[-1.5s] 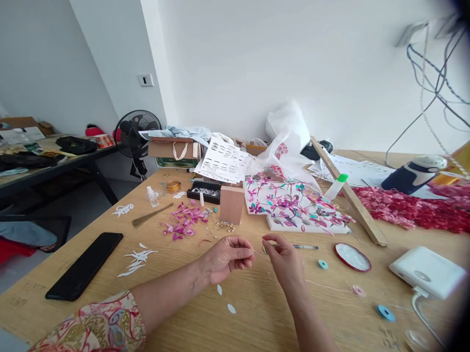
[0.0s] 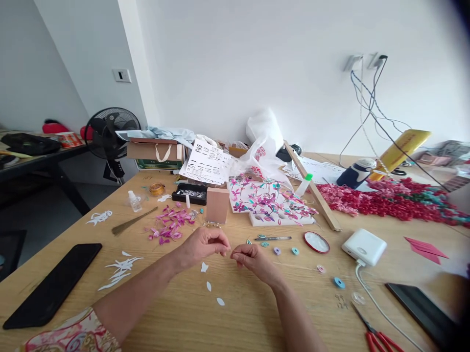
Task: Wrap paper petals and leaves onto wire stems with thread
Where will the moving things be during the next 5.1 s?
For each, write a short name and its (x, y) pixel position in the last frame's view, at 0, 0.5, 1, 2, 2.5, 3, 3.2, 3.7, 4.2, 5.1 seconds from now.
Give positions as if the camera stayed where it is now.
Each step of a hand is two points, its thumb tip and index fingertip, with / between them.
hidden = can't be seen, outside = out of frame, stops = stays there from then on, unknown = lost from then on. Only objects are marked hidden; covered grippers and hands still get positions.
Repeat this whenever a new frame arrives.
thin wire stem with thread-wrapped paper petal: (230, 253) (225, 230) (234, 241) (239, 245) (245, 252) (241, 244) (242, 246) (245, 253) (242, 249) (248, 256)
left hand: (231, 248)/(229, 249) (220, 226)/(219, 227) (235, 236)/(231, 236) (240, 242)/(235, 245) (245, 251)/(247, 253) (242, 244)/(241, 247) (241, 247)/(239, 248) (246, 252)/(245, 256) (243, 249)/(242, 252) (243, 259)/(249, 266)
right hand: (233, 254)/(234, 264) (255, 282)/(253, 283) (256, 264)/(247, 249) (260, 258)/(246, 248) (253, 250)/(250, 255) (268, 246)/(268, 243) (255, 260)/(246, 245) (252, 254)/(249, 262) (266, 246)/(268, 254) (250, 254)/(252, 266)

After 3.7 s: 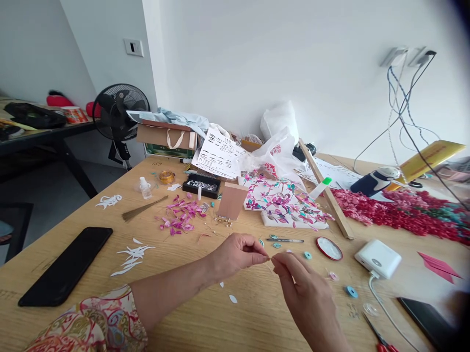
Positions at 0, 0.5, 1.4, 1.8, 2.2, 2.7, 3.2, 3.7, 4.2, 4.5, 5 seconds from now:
thin wire stem with thread-wrapped paper petal: (270, 259) (264, 253) (269, 260) (263, 251) (267, 258) (268, 256) (264, 255) (262, 256) (267, 259) (261, 256) (264, 261)
left hand: (272, 259)/(269, 261) (266, 253)/(264, 256) (265, 264)/(269, 271) (264, 253)/(261, 252) (266, 259)/(263, 260) (264, 257)/(269, 258) (262, 253)/(263, 257) (262, 253)/(260, 257) (267, 260)/(270, 269) (262, 254)/(259, 258) (265, 258)/(263, 263)
right hand: (280, 262)/(273, 268) (292, 253)/(292, 261) (271, 258)/(272, 270) (290, 267)/(283, 257) (278, 264)/(268, 262) (275, 256)/(274, 268) (275, 253)/(274, 263) (274, 270)/(261, 254) (272, 258)/(272, 270) (286, 258)/(283, 253) (274, 265)/(265, 265)

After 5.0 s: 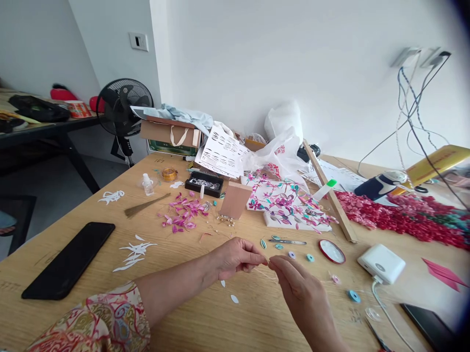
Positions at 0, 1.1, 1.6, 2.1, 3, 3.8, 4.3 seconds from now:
right hand: (278, 267)/(269, 267) (276, 266)/(270, 270) (289, 268)/(284, 257) (279, 268)/(270, 269) (278, 272)/(268, 268) (267, 259)/(268, 268) (281, 270)/(273, 261)

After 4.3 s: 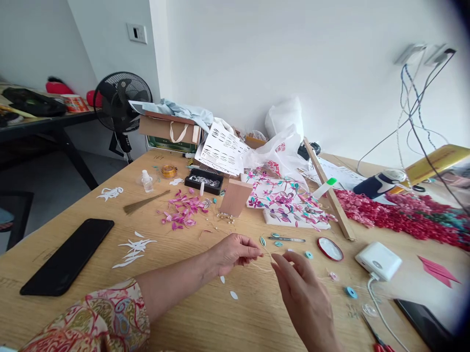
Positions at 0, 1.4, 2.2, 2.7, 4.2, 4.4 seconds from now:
thin wire stem with thread-wrapped paper petal: (265, 254) (262, 253) (263, 254) (267, 265) (263, 258) (264, 266)
left hand: (265, 253)/(261, 256) (264, 252)/(260, 256) (264, 254)/(260, 258) (269, 264)/(264, 266) (265, 257)/(260, 260) (265, 263)/(260, 265)
right hand: (281, 267)/(272, 258) (273, 267)/(266, 254) (279, 263)/(277, 255) (274, 267)/(270, 276) (272, 268)/(274, 251) (272, 269)/(265, 261)

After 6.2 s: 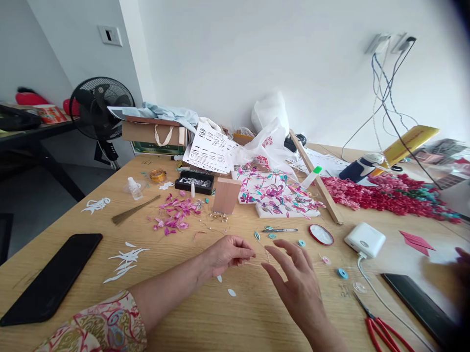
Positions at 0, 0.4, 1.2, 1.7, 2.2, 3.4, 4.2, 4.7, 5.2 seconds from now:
thin wire stem with thread-wrapped paper petal: (258, 255) (261, 261) (260, 262) (259, 255) (261, 261) (259, 256) (257, 248) (252, 239) (255, 239)
left hand: (258, 253)/(255, 258) (261, 260)/(256, 263) (259, 261)/(255, 264) (257, 256)/(254, 260) (259, 261)/(256, 265) (254, 256)/(255, 262) (253, 249)/(253, 254) (250, 239)/(251, 242) (257, 239)/(253, 242)
right hand: (269, 262)/(266, 248) (267, 261)/(265, 268) (268, 265)/(262, 267) (269, 263)/(268, 253) (268, 261)/(266, 269) (266, 260)/(267, 260) (261, 247)/(264, 258) (255, 239)/(254, 246) (264, 243)/(256, 237)

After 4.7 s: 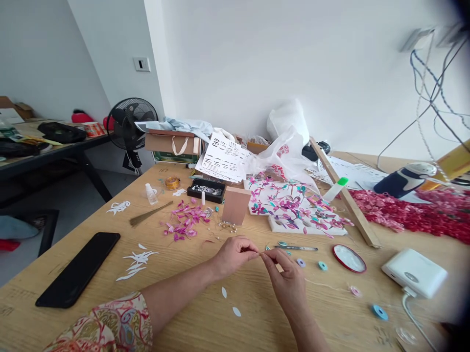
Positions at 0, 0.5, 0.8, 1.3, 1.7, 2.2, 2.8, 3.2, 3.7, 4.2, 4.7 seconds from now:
thin wire stem with thread-wrapped paper petal: (261, 254) (264, 254) (266, 260) (265, 258) (264, 261) (266, 262) (264, 259) (265, 262) (265, 268) stops
left hand: (259, 254)/(260, 257) (265, 255)/(262, 257) (267, 261)/(263, 262) (264, 256)/(262, 263) (264, 260)/(261, 262) (264, 262)/(262, 267) (264, 257)/(260, 261) (264, 261)/(261, 264) (265, 267)/(261, 267) (263, 270)/(260, 270) (262, 271)/(259, 269)
right hand: (264, 254)/(263, 262) (273, 260)/(264, 252) (271, 263)/(264, 263) (269, 257)/(269, 263) (270, 263)/(264, 258) (271, 261)/(272, 271) (274, 263)/(268, 256) (272, 263)/(267, 267) (273, 269)/(266, 273) stops

